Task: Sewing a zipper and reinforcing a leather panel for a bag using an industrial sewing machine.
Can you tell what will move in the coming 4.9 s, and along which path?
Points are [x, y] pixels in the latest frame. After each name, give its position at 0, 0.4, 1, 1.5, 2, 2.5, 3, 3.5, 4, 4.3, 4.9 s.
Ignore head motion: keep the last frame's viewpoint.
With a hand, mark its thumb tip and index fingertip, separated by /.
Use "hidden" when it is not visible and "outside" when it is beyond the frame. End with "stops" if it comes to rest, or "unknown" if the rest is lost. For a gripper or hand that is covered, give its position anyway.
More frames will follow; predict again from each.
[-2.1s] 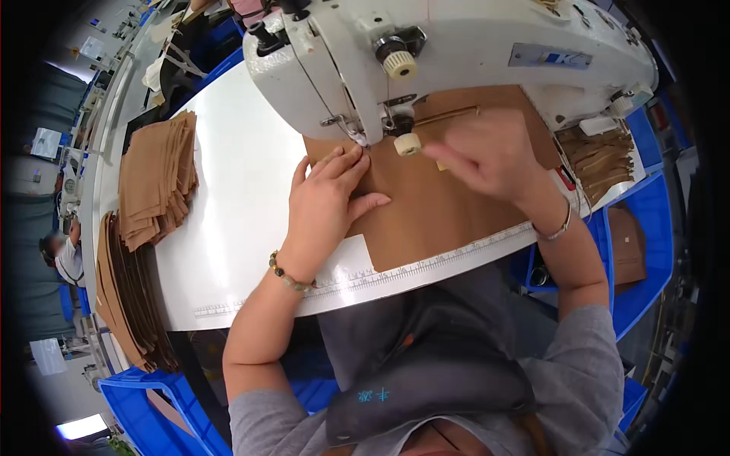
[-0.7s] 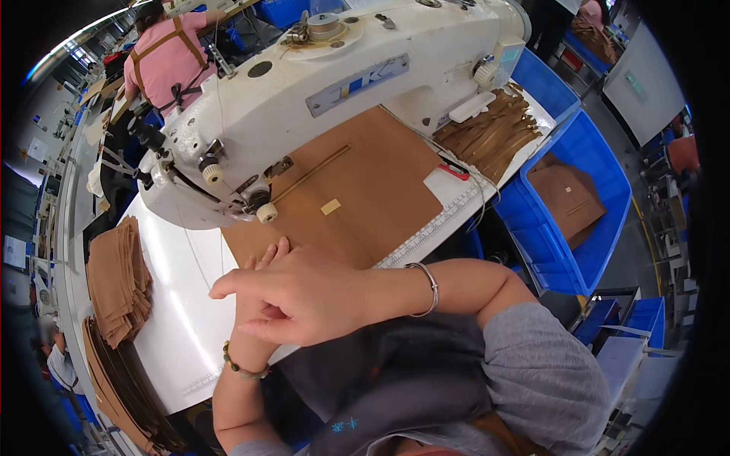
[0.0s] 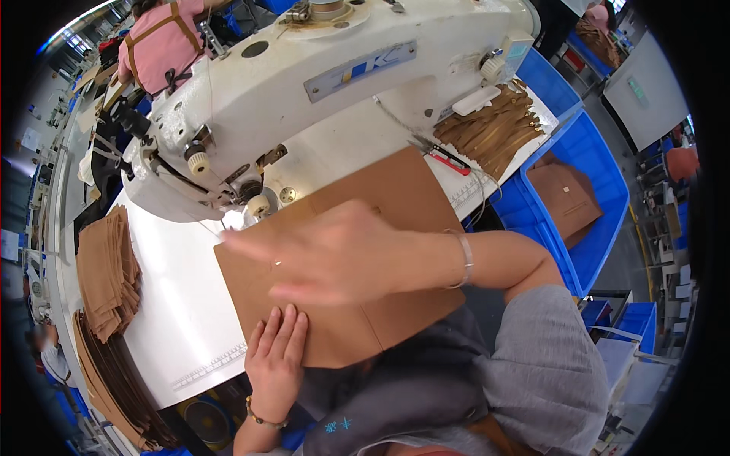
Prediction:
brown bag panel with sewn zipper: [342, 268] [369, 296] [366, 297] [369, 297] [353, 307] [589, 182] [564, 195] stops
red thread snips: [445, 158] [440, 142] [283, 256] [328, 172] [430, 144] stops
brown zipper with gold teeth: hidden hidden hidden hidden hidden hidden hidden [524, 114] [333, 276] [309, 290] [316, 287]
left hand: [292, 339]/[300, 318] [315, 367]/[321, 344] [324, 364]/[330, 342] [326, 361]/[330, 345] [313, 360]/[304, 342] [262, 341]/[248, 321] [264, 342]/[255, 319] [274, 339]/[262, 314] [286, 253]/[269, 221] [253, 237]/[246, 207] [157, 223]/[152, 213]
right hand: [276, 281]/[251, 247] [453, 150]/[444, 137] [304, 254]/[293, 248] [340, 186]/[335, 172] [365, 271]/[376, 246] [609, 204]/[609, 215] [527, 137]/[520, 127] [527, 132]/[518, 114] [337, 260]/[316, 254] [312, 260]/[294, 260] [309, 258]/[298, 258]

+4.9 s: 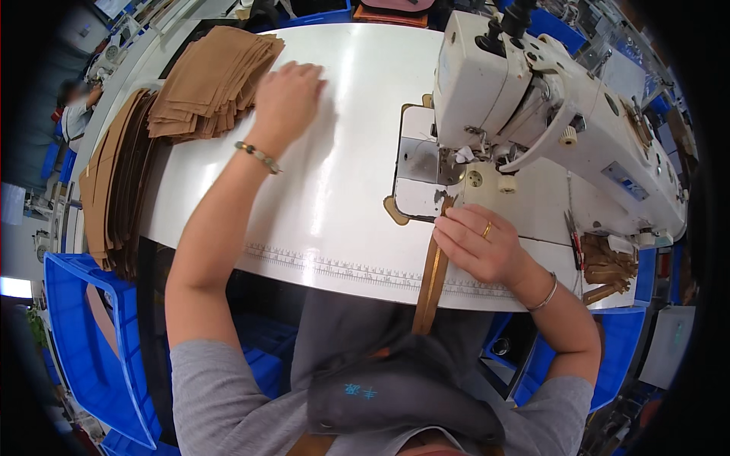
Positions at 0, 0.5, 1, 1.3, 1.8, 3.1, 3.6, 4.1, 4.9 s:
brown zipper with gold teeth: [435, 268] [431, 266] [442, 268] [474, 264] [473, 274] [466, 265] [460, 261] [465, 256] [470, 253]
small brown rectangular fabric piece: [214, 71] [212, 62] [395, 245] [438, 251] [450, 256] [446, 244] [445, 244] [449, 245] [454, 243]
left hand: [318, 81]/[317, 70] [205, 74]/[206, 75] [354, 273]/[364, 240] [394, 256]/[397, 242] [414, 212]/[454, 191] [414, 208]/[416, 208] [388, 221]/[410, 227] [414, 222]/[432, 186] [424, 219]/[436, 178]
right hand: [450, 241]/[445, 234] [447, 241]/[445, 232] [447, 239]/[436, 224] [468, 232]/[458, 220] [445, 244]/[429, 225] [452, 223]/[442, 199] [434, 223]/[435, 194] [452, 217]/[450, 200] [458, 208]/[447, 188]

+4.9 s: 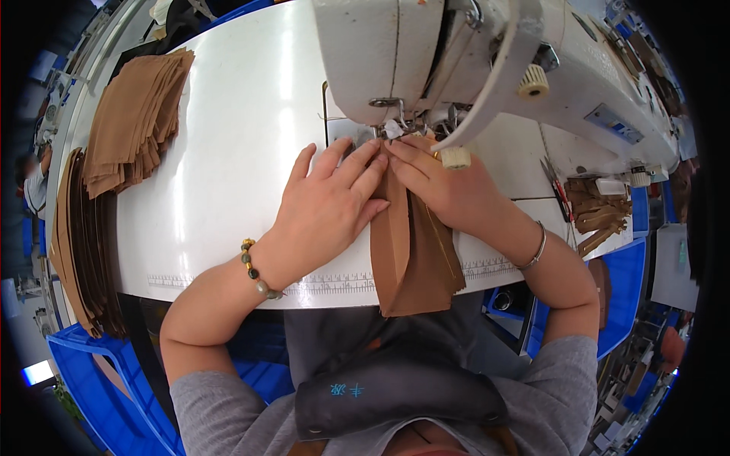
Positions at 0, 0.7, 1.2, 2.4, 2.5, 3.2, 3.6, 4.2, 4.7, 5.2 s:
brown zipper with gold teeth: [439, 230] [438, 287] [435, 328] [400, 223] [400, 223] [395, 223] [390, 220] [394, 221] [397, 222] [399, 217]
small brown rectangular fabric piece: [413, 230] [410, 211] [413, 216] [418, 224] [417, 225] [419, 229] [420, 229] [421, 234] [423, 237] [424, 231]
left hand: [377, 204]/[380, 156] [367, 315]/[388, 289] [362, 314]/[385, 294] [388, 244]/[377, 171] [389, 245]/[378, 170] [379, 242]/[374, 173] [375, 242]/[372, 174] [377, 239]/[373, 168] [384, 238]/[379, 173] [389, 235]/[383, 166]
right hand: [414, 182]/[397, 163] [421, 279]/[395, 252] [420, 320]/[402, 291] [400, 207]/[393, 194] [399, 210]/[391, 196] [399, 196]/[394, 176] [401, 208]/[397, 179] [403, 219]/[394, 174] [409, 225]/[399, 176] [410, 218]/[401, 170]

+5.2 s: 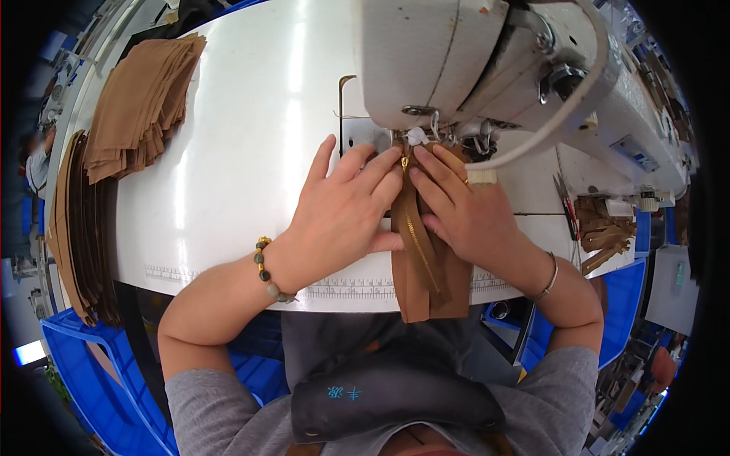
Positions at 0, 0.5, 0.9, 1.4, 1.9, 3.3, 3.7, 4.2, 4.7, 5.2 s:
brown zipper with gold teeth: [409, 223] [411, 217] [413, 218] [403, 223] [405, 222] [409, 217] [408, 222] [403, 222] [409, 245] [401, 166]
small brown rectangular fabric piece: [433, 239] [434, 235] [440, 217] [438, 222] [440, 222] [432, 228] [431, 228] [426, 228] [419, 143] [421, 145]
brown bag panel with zipper slot: hidden hidden [56, 253] [56, 253] [56, 253] [53, 229] [45, 256] [218, 434] [408, 338] [405, 350]
left hand: [398, 241]/[398, 170] [399, 233]/[402, 164] [390, 265]/[411, 237] [377, 279]/[401, 247] [386, 290]/[406, 256] [69, 238]/[63, 235] [45, 245]/[42, 237] [218, 322]/[223, 272] [409, 337]/[436, 280] [389, 207]/[386, 189]
right hand: [419, 225]/[415, 175] [420, 217]/[416, 170] [434, 278]/[431, 255] [406, 307]/[405, 297] [406, 310]/[408, 309] [408, 258]/[401, 171] [407, 258]/[402, 173] [401, 260]/[398, 178] [413, 232]/[407, 174] [412, 230]/[400, 178]

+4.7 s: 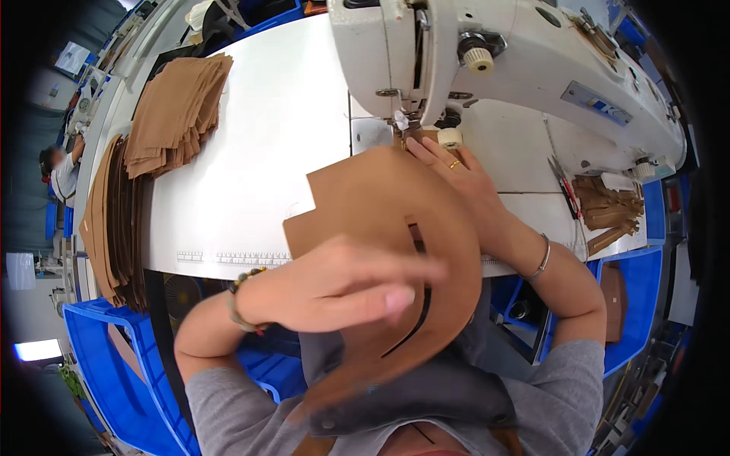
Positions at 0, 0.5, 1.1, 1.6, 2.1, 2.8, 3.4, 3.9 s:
brown zipper with gold teeth: [415, 228] [404, 158] [407, 256] [404, 231] [405, 227] [408, 208] stops
small brown rectangular fabric piece: [417, 137] [420, 139] [462, 269] [463, 270] [465, 270] [471, 238] stops
brown bag panel with zipper slot: [388, 256] [391, 278] [389, 267] [373, 267] [374, 258] [373, 202] stops
left hand: [406, 290]/[431, 244] [392, 190]/[388, 174] [383, 216]/[386, 167] [386, 185]/[395, 151] [386, 182]/[394, 151] [381, 140]/[378, 122] [384, 180]/[397, 150] [381, 182]/[400, 155]
right hand: [419, 217]/[409, 164] [418, 215]/[404, 168] [405, 233]/[407, 155] [419, 219]/[405, 174] [419, 229]/[407, 176] [411, 252]/[408, 180] stops

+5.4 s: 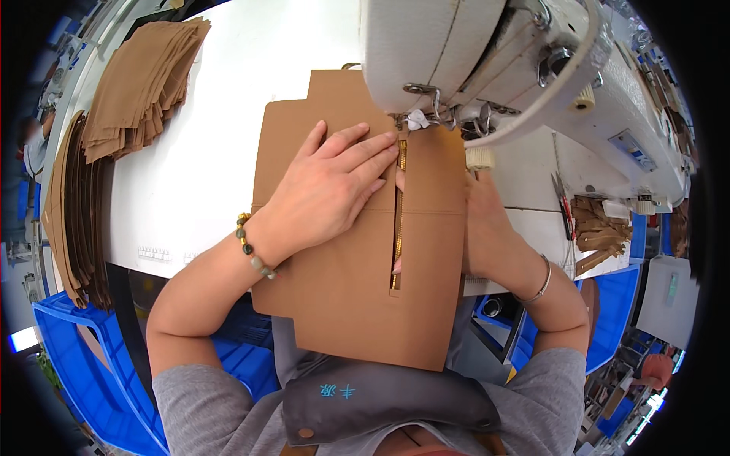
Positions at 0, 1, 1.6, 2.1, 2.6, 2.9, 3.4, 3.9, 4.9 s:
small brown rectangular fabric piece: hidden [466, 235] [461, 266] [465, 233] [466, 231] [467, 228] [467, 226] [468, 225] [465, 262]
left hand: [371, 181]/[393, 147] [385, 183]/[392, 150] [391, 196]/[393, 148] [394, 193]/[395, 146] [393, 191]/[393, 146] [394, 191]/[395, 144] [395, 190]/[395, 145] [392, 186]/[394, 143] [390, 208]/[388, 149]
right hand: [400, 259]/[401, 183] [459, 200]/[454, 166] [409, 205]/[413, 146] unknown

